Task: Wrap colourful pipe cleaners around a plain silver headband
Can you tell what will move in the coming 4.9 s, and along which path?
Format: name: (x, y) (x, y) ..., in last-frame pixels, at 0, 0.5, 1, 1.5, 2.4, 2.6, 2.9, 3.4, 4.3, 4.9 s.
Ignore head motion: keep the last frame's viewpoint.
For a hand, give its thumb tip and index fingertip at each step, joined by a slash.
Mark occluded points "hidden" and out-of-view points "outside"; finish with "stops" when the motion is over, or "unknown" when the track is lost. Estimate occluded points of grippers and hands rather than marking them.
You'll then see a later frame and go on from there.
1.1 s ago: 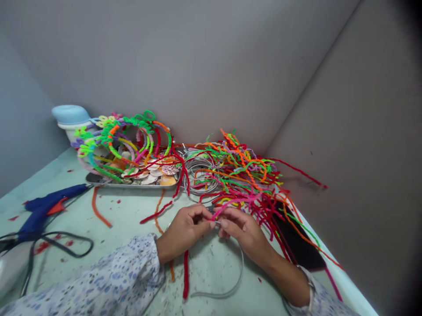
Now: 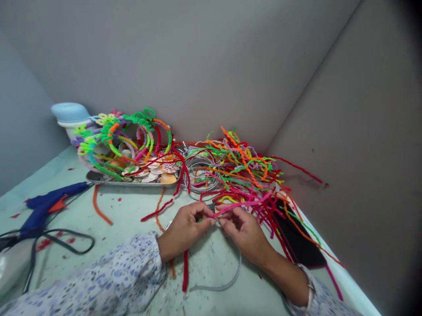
pink pipe cleaner: (245, 204) (249, 211) (248, 210) (247, 209) (248, 210) (248, 210) (255, 223) (251, 215) stops
left hand: (214, 220)/(216, 220) (213, 222)/(217, 225) (214, 221)/(218, 220) (213, 221)/(218, 220) (213, 222)/(215, 222) (213, 222)/(217, 222) (211, 222)/(217, 223) (209, 216)/(212, 217) (217, 215)/(211, 228) (219, 216)/(209, 227)
right hand: (221, 220)/(217, 210) (223, 222)/(215, 210) (223, 221)/(215, 212) (223, 220)/(216, 212) (223, 222)/(216, 218) (223, 222)/(216, 219) (221, 222)/(220, 216) (224, 218)/(221, 215) (227, 224)/(220, 220) (223, 223)/(220, 222)

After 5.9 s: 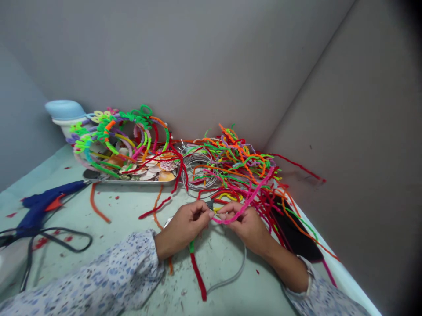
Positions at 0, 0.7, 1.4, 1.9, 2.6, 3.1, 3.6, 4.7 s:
silver headband partly wrapped in red and green: (245, 248) (245, 248) (245, 251) (244, 254) (243, 253) (241, 251) (247, 240) (243, 233)
pink pipe cleaner: (249, 202) (257, 230) (259, 256) (250, 257) (248, 256) (249, 254) (254, 256) (240, 253)
right hand: (221, 218)/(218, 218) (221, 217)/(219, 218) (221, 216)/(218, 217) (220, 216)/(217, 217) (221, 217)/(217, 217) (222, 210)/(220, 212) (217, 216)/(213, 210) (220, 221)/(212, 220)

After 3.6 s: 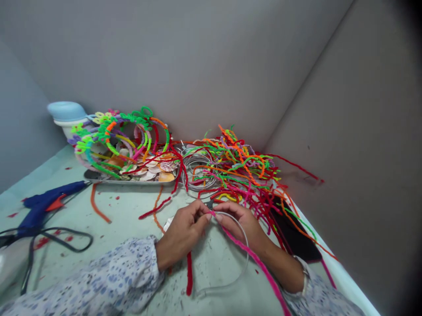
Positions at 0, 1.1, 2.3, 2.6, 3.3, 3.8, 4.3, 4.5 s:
silver headband partly wrapped in red and green: (246, 240) (242, 233) (235, 236) (234, 240) (236, 239) (236, 243) stops
pink pipe cleaner: (253, 255) (239, 252) (249, 261) (251, 228) (243, 203) (252, 203) (255, 209) (253, 208)
left hand: (210, 214)/(210, 219) (215, 219)/(211, 223) (213, 224)/(208, 225) (215, 216)/(210, 218) (214, 213)/(212, 215) (216, 215)/(220, 221) (215, 214)/(219, 220) (214, 214)/(215, 221)
right hand: (216, 216)/(213, 210) (219, 221)/(212, 220) (222, 225)/(211, 223) (235, 194)/(232, 193) (221, 207)/(217, 212) (222, 208)/(221, 215) (219, 211)/(218, 215) (217, 212)/(218, 217)

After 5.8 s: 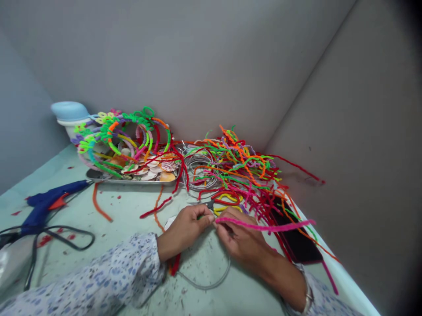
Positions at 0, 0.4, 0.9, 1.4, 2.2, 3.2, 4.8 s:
silver headband partly wrapped in red and green: (229, 260) (228, 261) (233, 243) (233, 247) (240, 261) (240, 240) (236, 242)
pink pipe cleaner: (265, 228) (254, 272) (265, 247) (263, 267) (248, 274) (254, 257) (236, 255)
left hand: (214, 217)/(212, 224) (215, 213)/(210, 221) (214, 214)/(214, 215) (215, 216)/(214, 219) (216, 218)/(213, 224) (216, 213)/(212, 218) (217, 218)/(210, 224)
right hand: (220, 223)/(220, 231) (220, 225)/(214, 226) (219, 211)/(220, 223) (217, 218)/(221, 229) (221, 222)/(218, 226) (225, 209)/(221, 218) unknown

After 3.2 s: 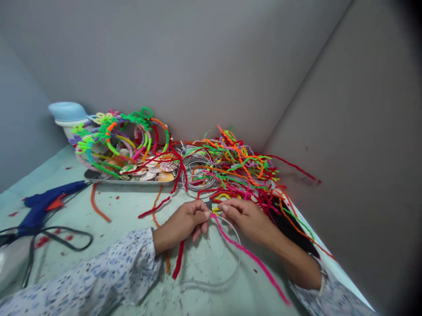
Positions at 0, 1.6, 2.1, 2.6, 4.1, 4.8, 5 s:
pink pipe cleaner: (251, 255) (233, 254) (237, 242) (250, 228) (247, 198) stops
left hand: (214, 213)/(210, 218) (215, 218)/(208, 223) (213, 211)/(209, 217) (213, 209)/(208, 214) (217, 215)/(221, 219) (217, 217)/(219, 218) (215, 217)/(218, 220)

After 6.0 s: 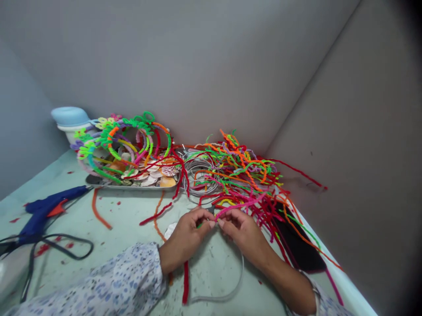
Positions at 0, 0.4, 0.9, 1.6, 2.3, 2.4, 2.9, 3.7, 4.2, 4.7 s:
silver headband partly wrapped in red and green: (243, 258) (245, 259) (240, 256) (244, 257) (250, 257) (250, 257) (250, 260) (251, 261) (250, 259) (250, 265)
pink pipe cleaner: (243, 205) (241, 205) (241, 202) (245, 211) (252, 219) (251, 221) (253, 228) (254, 232) (254, 233) (256, 264)
left hand: (215, 222)/(217, 225) (215, 225)/(216, 224) (214, 220)/(213, 219) (213, 222)/(214, 221) (214, 219)/(215, 220) (212, 214)/(213, 220) (217, 220)/(211, 228) (214, 221)/(212, 231) stops

